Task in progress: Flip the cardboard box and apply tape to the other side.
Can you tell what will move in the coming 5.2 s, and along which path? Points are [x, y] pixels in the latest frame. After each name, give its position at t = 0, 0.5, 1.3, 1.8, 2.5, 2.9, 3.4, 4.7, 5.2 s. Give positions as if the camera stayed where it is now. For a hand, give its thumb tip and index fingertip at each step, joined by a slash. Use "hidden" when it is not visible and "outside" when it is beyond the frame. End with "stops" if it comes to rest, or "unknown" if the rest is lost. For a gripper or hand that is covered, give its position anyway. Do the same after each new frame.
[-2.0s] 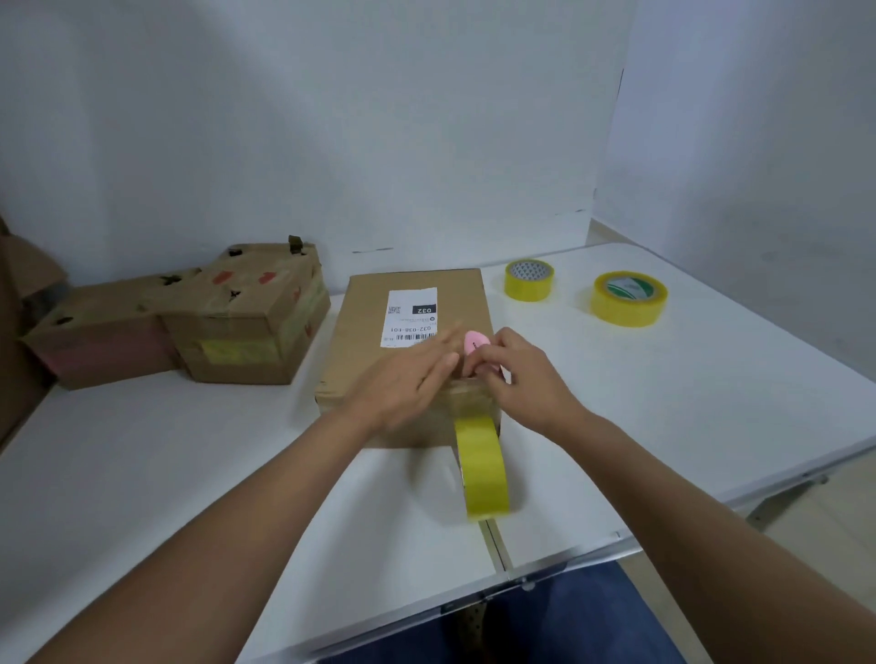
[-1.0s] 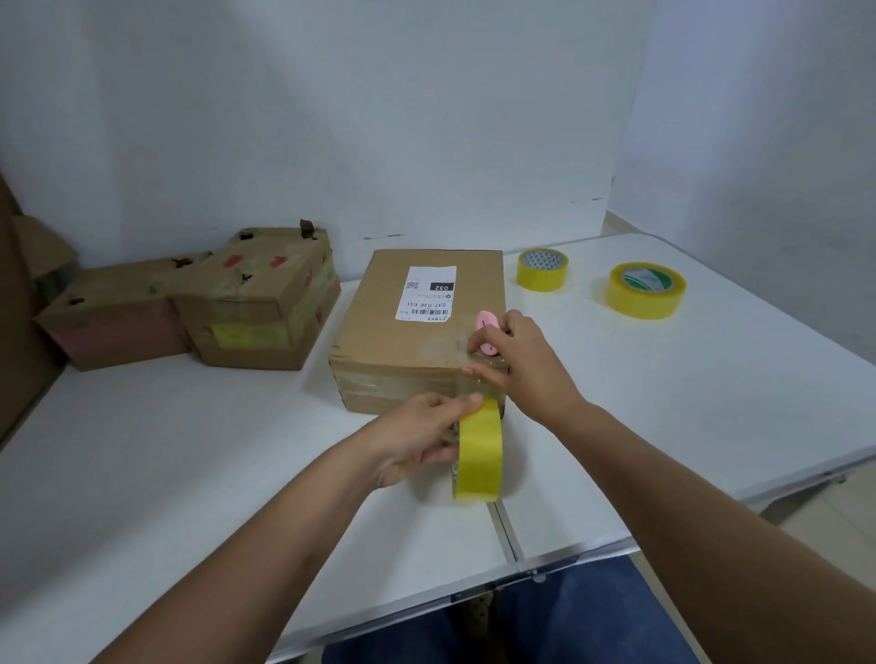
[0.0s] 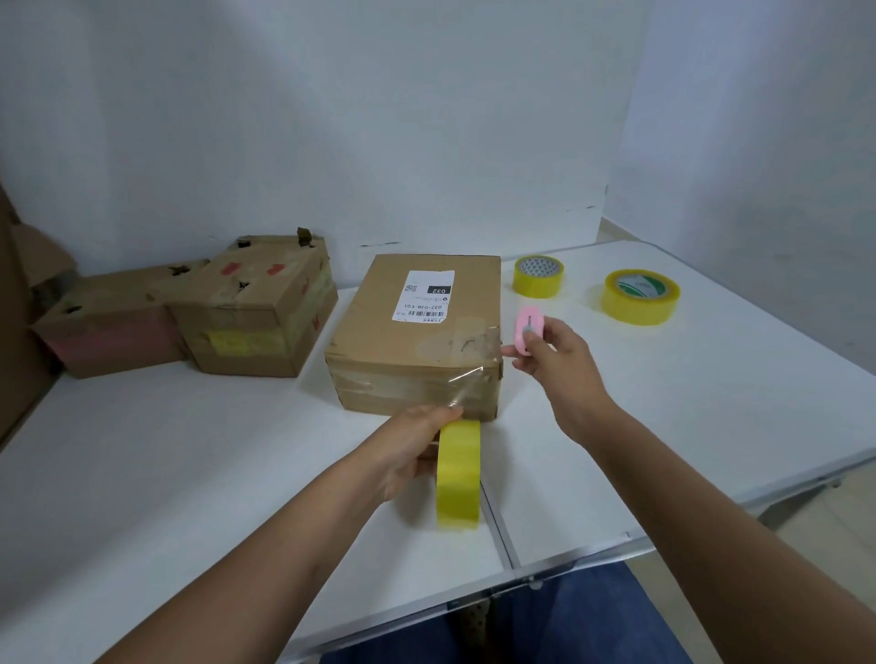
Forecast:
yellow tape roll with patterned white core: [458, 474] [458, 474] [456, 475] [458, 477] [436, 472] [348, 419] [346, 409] [299, 384] [299, 384]
small pink box cutter: [528, 330] [489, 380] [505, 395] [541, 421] stops
left hand: [465, 406]/[472, 418] [468, 410]/[471, 413] [464, 411]/[462, 412] [470, 415]/[458, 421] [424, 432]/[416, 431] [293, 422]/[297, 425] [301, 399]/[306, 409] [293, 446]/[272, 427] [460, 364]/[477, 372]
right hand: [529, 332]/[519, 320] [475, 377]/[474, 379] [497, 388]/[504, 397] [536, 365]/[529, 338] [463, 355]/[456, 330] [463, 350]/[456, 325] [461, 351]/[456, 326] [459, 353]/[456, 328] [468, 341]/[457, 331]

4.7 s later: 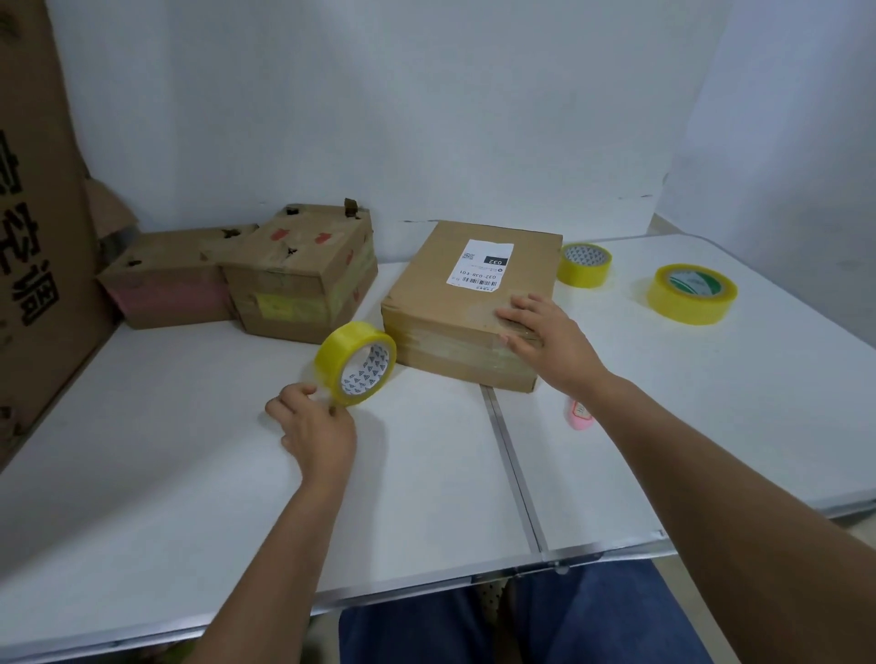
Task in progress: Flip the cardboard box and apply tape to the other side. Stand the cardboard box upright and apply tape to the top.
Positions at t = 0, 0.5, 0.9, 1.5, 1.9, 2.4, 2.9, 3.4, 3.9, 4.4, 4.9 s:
cardboard box with white shipping label: [474, 303] [476, 301] [481, 297] [491, 290] [487, 263] [504, 277] [477, 273] [472, 272] [498, 299] stops
left hand: [331, 411]/[313, 391] [502, 347]/[519, 356] [471, 367]/[486, 374] [416, 275]/[403, 252] [450, 197]/[418, 166] [482, 307]/[470, 251] [455, 356]/[442, 292] [462, 134]/[451, 116] [493, 175]/[474, 129] stops
right hand: [502, 335]/[500, 310] [512, 324]/[501, 313] [502, 347]/[500, 308] [519, 340]/[521, 302] [527, 323]/[527, 296] [510, 196]/[531, 228] [469, 228]/[508, 225] [475, 263]/[518, 214] [507, 129]/[520, 125] [509, 141]/[521, 129] [518, 151]/[490, 133]

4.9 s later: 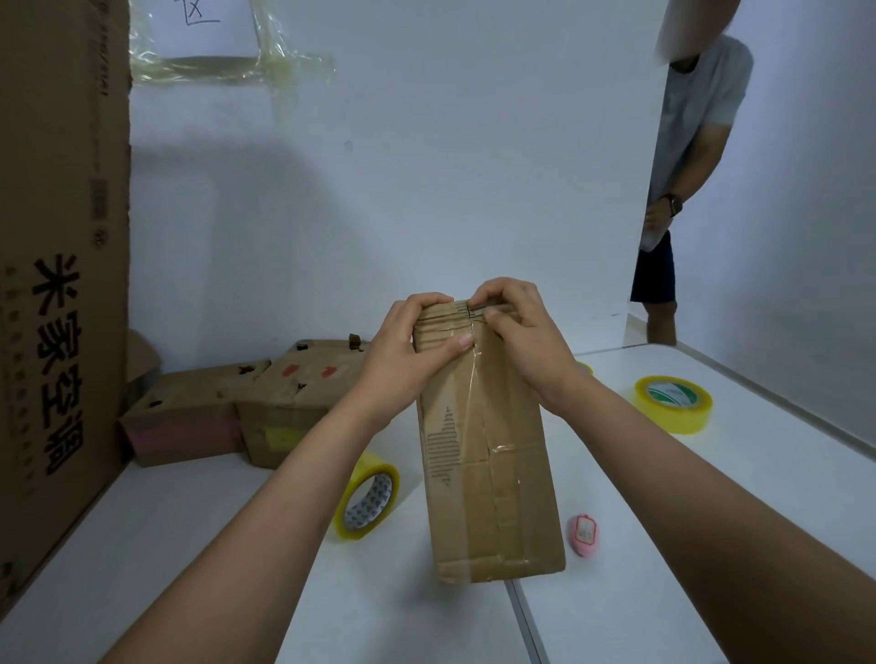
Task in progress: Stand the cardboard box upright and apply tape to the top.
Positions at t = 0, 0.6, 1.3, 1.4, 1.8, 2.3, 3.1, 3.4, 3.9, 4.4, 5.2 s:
cardboard box with white shipping label: [487, 442] [489, 442] [461, 401] [460, 402] [489, 435] [478, 443] [479, 453] [479, 453] [479, 453] [479, 453] [505, 454]
yellow tape roll with patterned white core: [364, 497] [364, 497] [364, 497] [364, 497] [364, 497] [353, 508] [332, 509] [325, 516] [275, 613] hidden [542, 322]
left hand: [469, 335]/[453, 301] [473, 335]/[457, 299] [444, 347]/[408, 323] [440, 342]/[416, 327] [451, 372]/[455, 364] [358, 488]/[317, 491] [319, 493]/[319, 497] [317, 508]/[311, 497] [392, 412]/[401, 355] [416, 349]/[477, 282] [465, 368]/[461, 359]
right hand: [490, 314]/[468, 304] [500, 300]/[474, 304] [463, 335]/[487, 304] [463, 355]/[478, 331] [474, 367]/[495, 361] [463, 359]/[475, 332] [405, 487]/[379, 482] [411, 486]/[382, 482] [442, 330]/[442, 345] [466, 335]/[445, 342] [496, 290]/[481, 300]

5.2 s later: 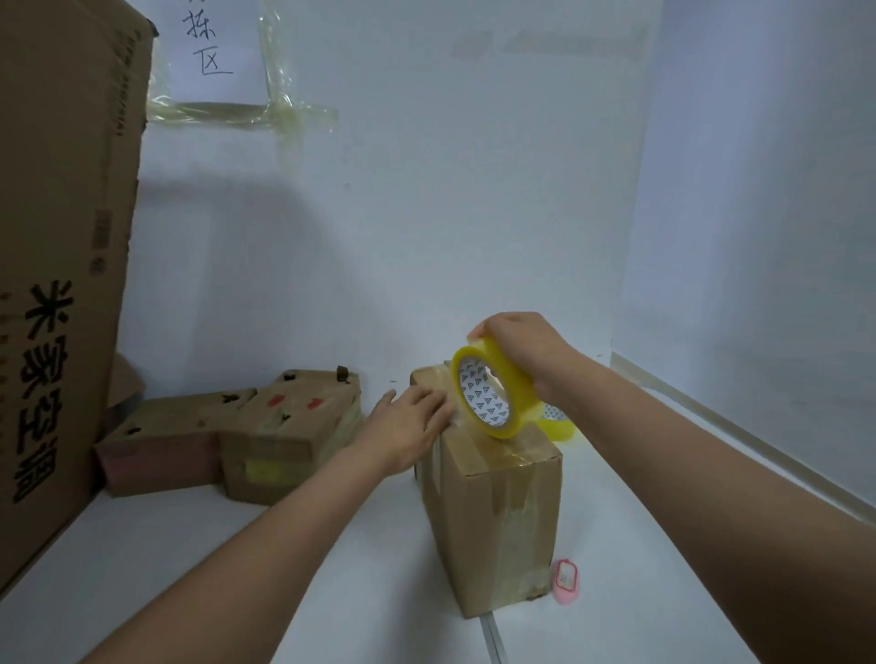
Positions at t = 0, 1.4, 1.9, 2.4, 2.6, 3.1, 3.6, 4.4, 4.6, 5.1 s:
cardboard box with white shipping label: [487, 493] [470, 541] stops
yellow tape roll with patterned white core: [494, 389] [476, 433] [469, 427] [466, 426] [468, 425] [468, 424] [468, 424] [450, 424] [443, 425] [430, 420]
left hand: [450, 405]/[447, 395] [400, 408]/[394, 414] [407, 422]/[402, 422] [394, 435]/[406, 416] [396, 422]/[405, 409] [427, 340]/[430, 379] [438, 358]/[433, 374] [363, 389]/[359, 401] [361, 384]/[355, 395] [352, 384]/[343, 399]
right hand: [482, 330]/[467, 339] [454, 360]/[459, 378] [443, 362]/[449, 379] [439, 365]/[448, 386] [443, 363]/[447, 384] [446, 367]/[446, 390] [440, 357]/[448, 381] [421, 355]/[428, 369] [415, 362]/[422, 376] [408, 373]/[421, 382]

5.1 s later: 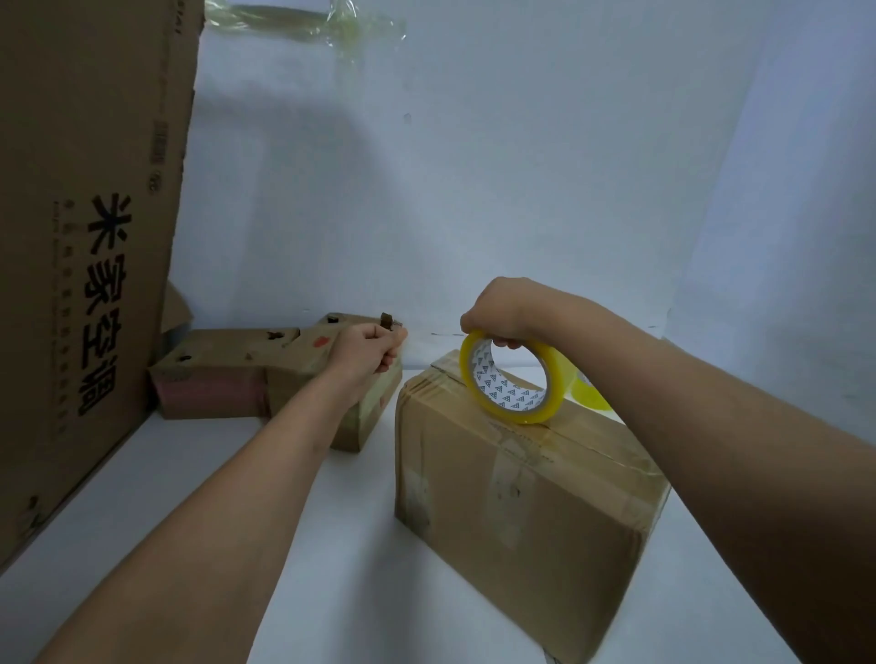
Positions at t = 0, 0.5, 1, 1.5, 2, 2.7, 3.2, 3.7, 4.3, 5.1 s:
cardboard box with white shipping label: [524, 494] [524, 494] [520, 497] [519, 495] [518, 498] [545, 509] [527, 496] [497, 424] [498, 428] [491, 430]
yellow tape roll with patterned white core: [515, 374] [507, 373] [505, 373] [505, 371] [505, 371] [522, 355] [496, 336] [480, 300] [481, 302] [538, 428]
left hand: [406, 331]/[396, 346] [408, 354]/[401, 368] [414, 405]/[430, 408] [414, 374]/[424, 388] [432, 341]/[442, 375] [429, 348]/[426, 370] [457, 388]/[447, 361] [442, 337]/[447, 330] [495, 409]/[475, 355] [488, 404]/[473, 351]
right hand: [474, 323]/[489, 334] [463, 323]/[476, 337] [467, 325]/[477, 337] [469, 322]/[478, 333] [467, 320]/[478, 335] [549, 390]/[522, 379] [516, 379]/[495, 353] [483, 308]/[479, 316] [487, 309]/[482, 318] [525, 352]/[532, 386]

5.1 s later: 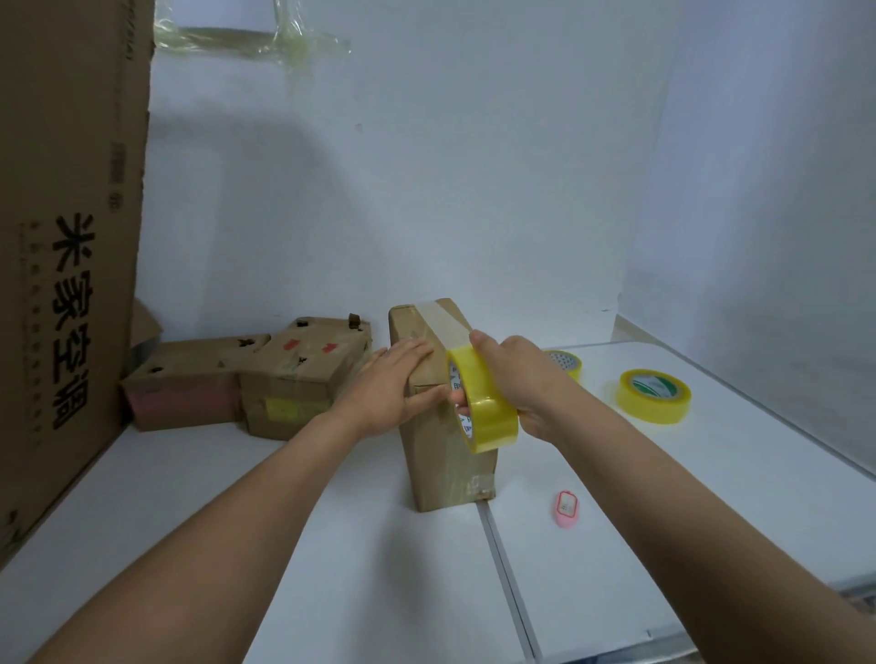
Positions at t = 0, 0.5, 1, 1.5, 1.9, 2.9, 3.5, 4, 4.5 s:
cardboard box with white shipping label: [443, 405] [446, 405] [444, 405] [439, 403] [438, 402] [431, 398] [432, 399] [457, 391] [447, 407]
yellow tape roll with patterned white core: [482, 398] [479, 435] [477, 454] [493, 459] [488, 455] [487, 454] [496, 439] [492, 284] [426, 260]
left hand: [445, 386]/[431, 340] [447, 385]/[428, 343] [449, 387]/[427, 342] [451, 417]/[422, 344] [422, 329]/[412, 309] [457, 366]/[456, 342] [451, 388]/[443, 340] [437, 291]/[424, 300] [399, 299]/[401, 277]
right hand: [467, 333]/[475, 362] [471, 375]/[456, 404] [472, 398]/[461, 426] [486, 402]/[471, 431] [466, 369]/[476, 418] [467, 365]/[471, 410] [491, 360]/[487, 422] [503, 228]/[479, 262] [436, 246]/[427, 257]

